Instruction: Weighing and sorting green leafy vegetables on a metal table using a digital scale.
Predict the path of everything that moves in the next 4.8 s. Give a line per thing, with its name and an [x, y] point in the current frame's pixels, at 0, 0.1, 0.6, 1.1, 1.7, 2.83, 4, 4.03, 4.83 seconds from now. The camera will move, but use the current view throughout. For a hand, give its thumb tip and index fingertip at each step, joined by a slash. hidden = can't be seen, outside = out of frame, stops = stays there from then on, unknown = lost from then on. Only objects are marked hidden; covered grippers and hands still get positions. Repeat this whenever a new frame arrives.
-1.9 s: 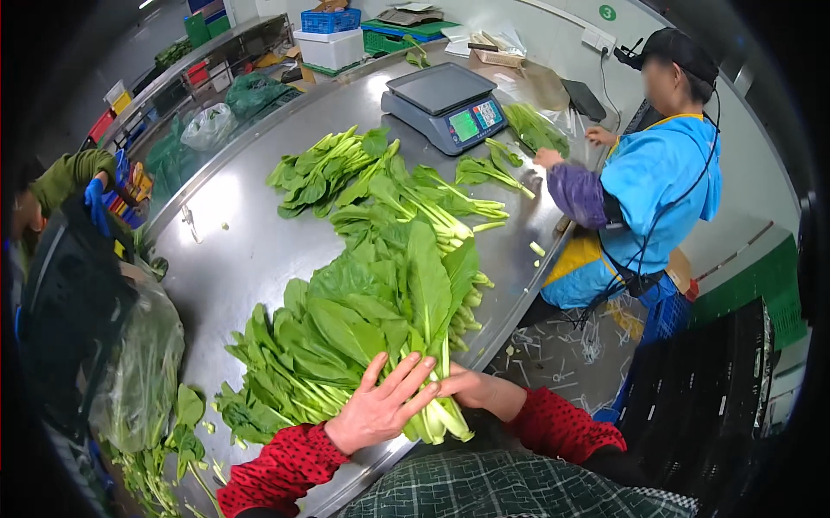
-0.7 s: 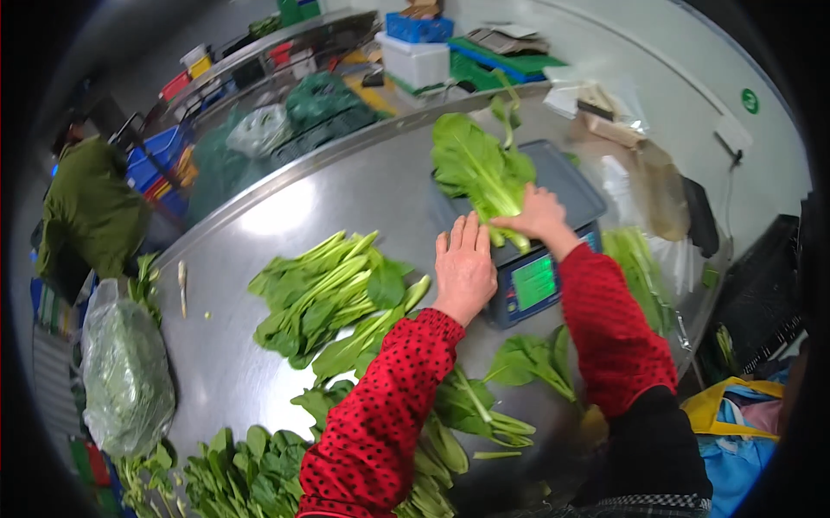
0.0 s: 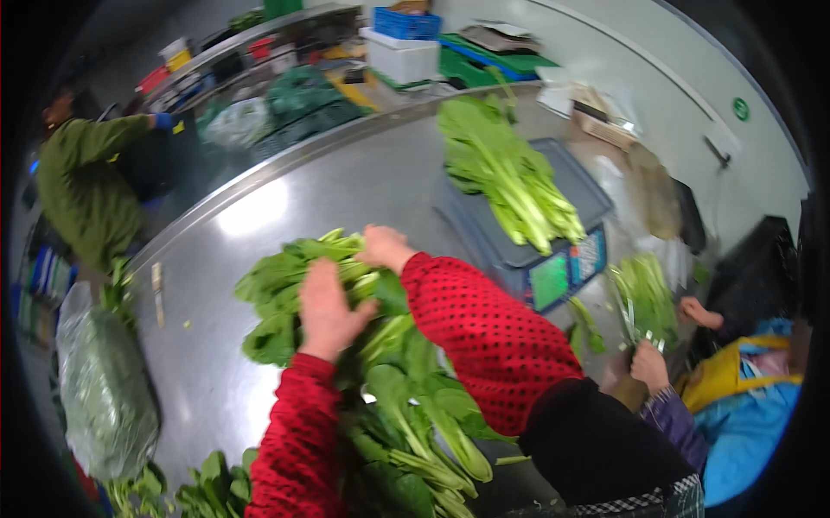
leafy green stalk: hidden [384, 291] [407, 309] [496, 302] [405, 303] [583, 180] hidden hidden hidden
thick green stalk: hidden hidden [344, 277] [429, 289] [358, 236] [500, 336] [421, 421] [402, 420] hidden
left hand: [368, 301]/[335, 258] [347, 279]/[320, 245] [347, 292]/[338, 277] [427, 299]/[417, 289] [371, 248]/[363, 227] [538, 195]/[558, 181] [438, 429]/[422, 403] [427, 430]/[402, 409] [417, 363]/[403, 344]
right hand: [363, 256]/[370, 243] [364, 263]/[375, 255] [464, 327]/[462, 314] [529, 329]/[538, 324] [488, 335]/[491, 320] [498, 349]/[513, 340] [430, 436]/[421, 414] [415, 437]/[402, 415] [417, 275]/[423, 258]

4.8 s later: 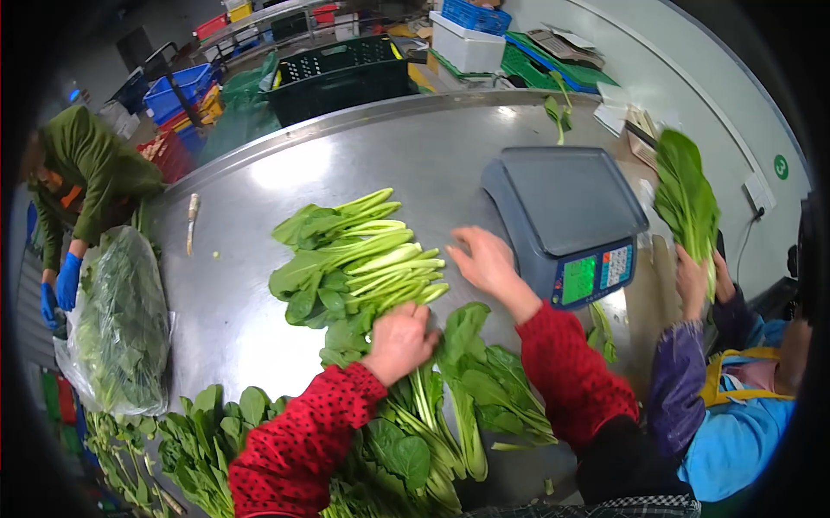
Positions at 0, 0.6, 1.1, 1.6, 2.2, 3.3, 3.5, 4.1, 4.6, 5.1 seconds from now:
bunch of slim-stemmed greens: [353, 262] [328, 264] [392, 222] [408, 224] [576, 175] [563, 178] stops
thin leafy sprig: [575, 358] [575, 358] [575, 358] [575, 358] [575, 358] [559, 358] [555, 362] [537, 396] [600, 161] hidden
oval green leaf: hidden hidden hidden hidden hidden [534, 354] [548, 355] [577, 370] [577, 370] [555, 348]
small stem with leaf: [603, 330] [603, 330] [603, 330] [603, 330] [603, 330] [603, 330] [603, 330] [603, 330] [589, 333] [575, 336]
left hand: [432, 335]/[423, 314] [370, 267]/[375, 270] [369, 268]/[371, 252] [415, 268]/[405, 252] [564, 189]/[527, 179] [516, 427]/[526, 414] [508, 436]/[513, 429] [519, 432]/[533, 414] [523, 442]/[529, 422] [531, 350]/[526, 345]
right hand: [450, 251]/[457, 236] [343, 246]/[364, 237] [409, 269]/[391, 222] [409, 297]/[404, 263] [579, 176]/[587, 183] [565, 395]/[571, 386] [568, 402]/[563, 397] [551, 426]/[550, 415] [605, 208]/[613, 200] [567, 359]/[579, 344]

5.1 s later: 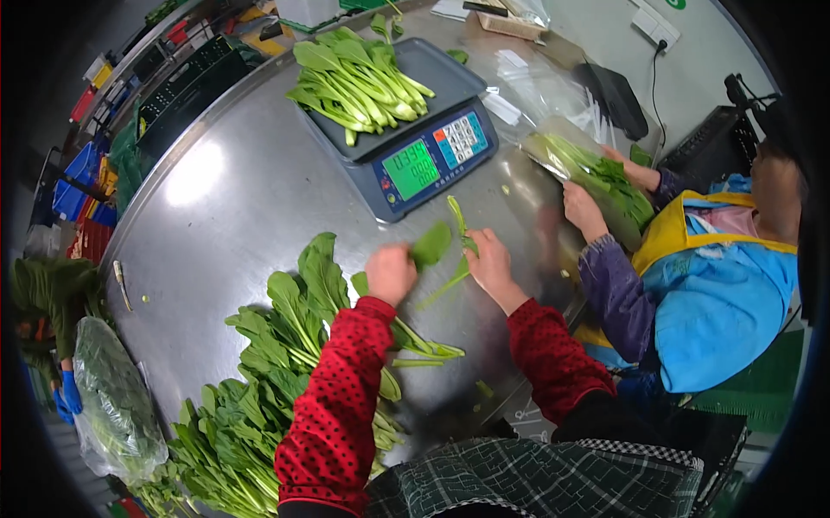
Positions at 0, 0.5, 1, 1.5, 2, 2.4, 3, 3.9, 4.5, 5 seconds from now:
bunch of slim-stemmed greens: [359, 85] [359, 85] [359, 85] [359, 85] [359, 85] [359, 85] [359, 85] [334, 85] [499, 232] [483, 263]
oval green leaf: [431, 246] [450, 348] [168, 288] stops
small stem with leaf: [460, 227] [399, 300] [383, 348] [420, 300] [348, 248] [348, 248] [348, 248] [348, 248] [348, 248] hidden
left hand: [409, 256]/[403, 253] [453, 386]/[452, 369] [372, 408]/[360, 388] [434, 399]/[410, 399] [407, 415]/[396, 408] [346, 424]/[330, 420] [379, 427]/[362, 431] [357, 100]/[355, 115] [501, 282]/[473, 261] [378, 305]/[381, 295]
right hand: [465, 252]/[472, 233] [435, 326]/[434, 314] [402, 374]/[395, 363] [421, 317]/[424, 311] [364, 346]/[363, 319] [360, 348]/[367, 322] [390, 408]/[391, 385] [364, 86]/[371, 101] [524, 263]/[539, 251] [391, 288]/[389, 270]

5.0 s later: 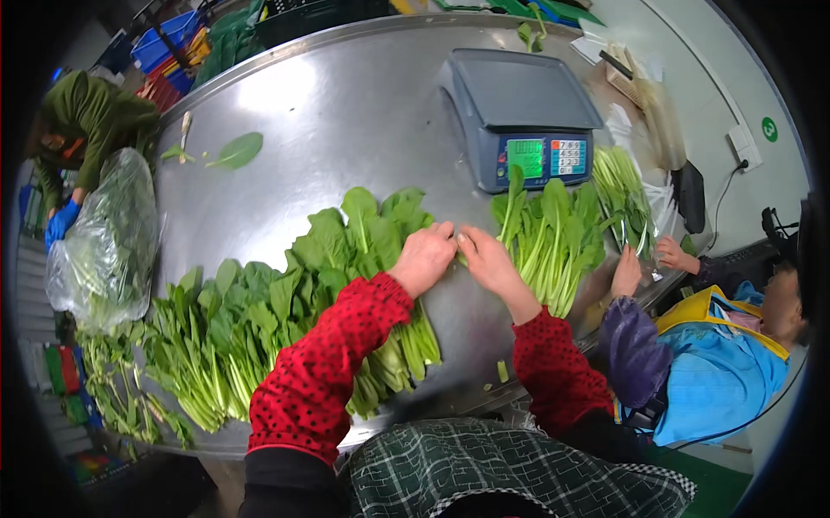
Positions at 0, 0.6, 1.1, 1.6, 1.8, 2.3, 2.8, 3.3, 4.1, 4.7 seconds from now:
bunch of leafy greens: hidden [398, 285] [398, 285] [398, 285] [391, 288] [454, 299] [429, 227] [377, 238] [361, 273] [349, 295]
digital scale: [523, 117] [526, 116] [469, 114] [435, 134] stops
left hand: [444, 254]/[451, 246] [389, 391]/[385, 386] [382, 373]/[376, 365] [394, 362]/[376, 357] [382, 348]/[357, 339] [351, 350]/[361, 337] [379, 278]/[363, 273] [328, 354]/[317, 339] [330, 357]/[317, 350] [351, 347]/[337, 345]
right hand: [462, 244]/[465, 229] [472, 109]/[488, 95] [406, 120]/[407, 114] [421, 334]/[448, 326] [394, 340]/[401, 339] [457, 358]/[451, 349] [426, 289]/[453, 271] [388, 301]/[399, 279] [382, 325]/[384, 296] [368, 327]/[361, 303]

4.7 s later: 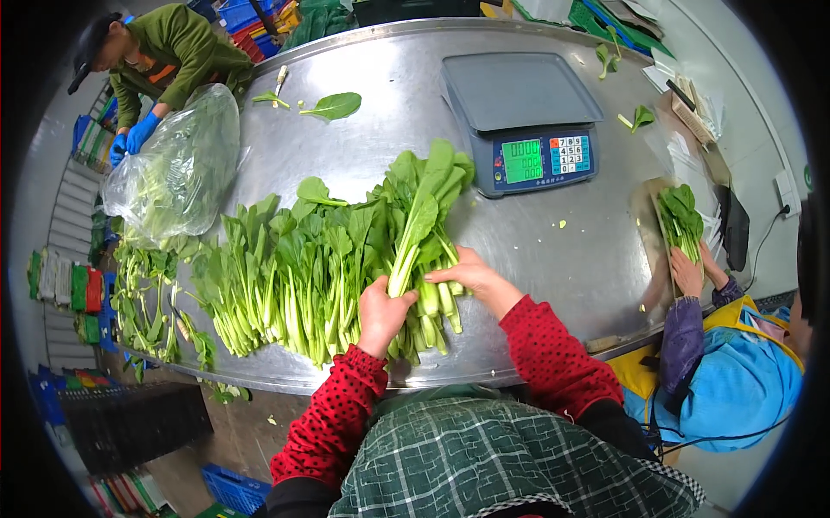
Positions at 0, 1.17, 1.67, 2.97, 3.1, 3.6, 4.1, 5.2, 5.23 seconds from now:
bunch of leafy greens: [425, 240] [574, 127] [527, 77] [529, 56] stops
forked leafy stalk: hidden hidden hidden [523, 108] [523, 108] [537, 162] [389, 89] [461, 169] [459, 163]
left hand: [413, 293]/[399, 291] [510, 222]/[502, 201] [514, 101]/[492, 112] [517, 147]/[509, 110] [515, 144]/[506, 111] [536, 195]/[539, 208] [393, 100]/[405, 101] [485, 228]/[483, 232] [480, 225]/[479, 229]
right hand: [434, 277]/[430, 257] [523, 214]/[518, 191] [535, 104]/[547, 105] [518, 134]/[532, 136] [524, 136]/[535, 139] [541, 224]/[551, 228] [563, 171]/[576, 169] [498, 252]/[498, 241] [484, 250]/[486, 239]

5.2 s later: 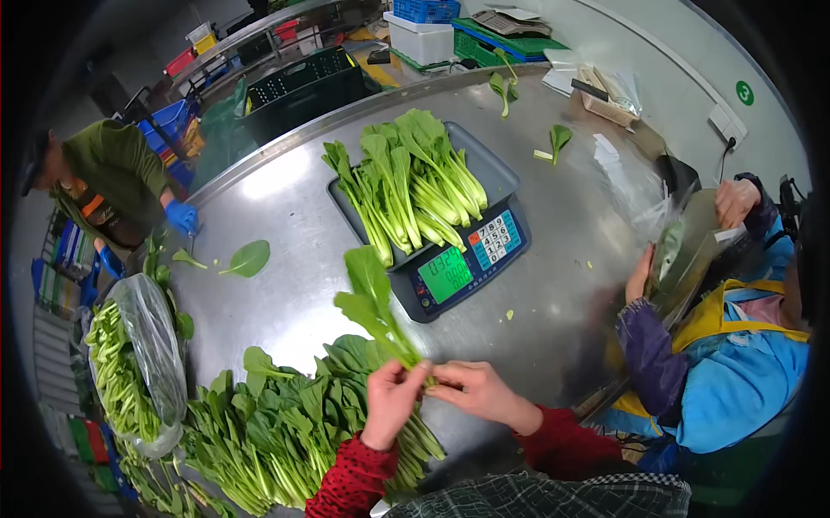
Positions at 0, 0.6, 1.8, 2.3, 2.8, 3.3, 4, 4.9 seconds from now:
bunch of leafy greens: [406, 185] [406, 186] [476, 133] [589, 160] [554, 165] [567, 166] stops
left hand: [423, 367]/[424, 368] [399, 220]/[368, 231] [470, 188]/[446, 152] [547, 141]/[560, 118] [395, 280]/[403, 241] [411, 482]/[398, 483] [412, 482]/[388, 475] [403, 432]/[400, 425]
right hand: [434, 392]/[432, 379] [454, 170]/[478, 165] [472, 178]/[465, 173] [548, 147]/[539, 137] [538, 166]/[524, 173] [415, 374]/[427, 373] [446, 401]/[450, 397] [407, 423]/[407, 409]

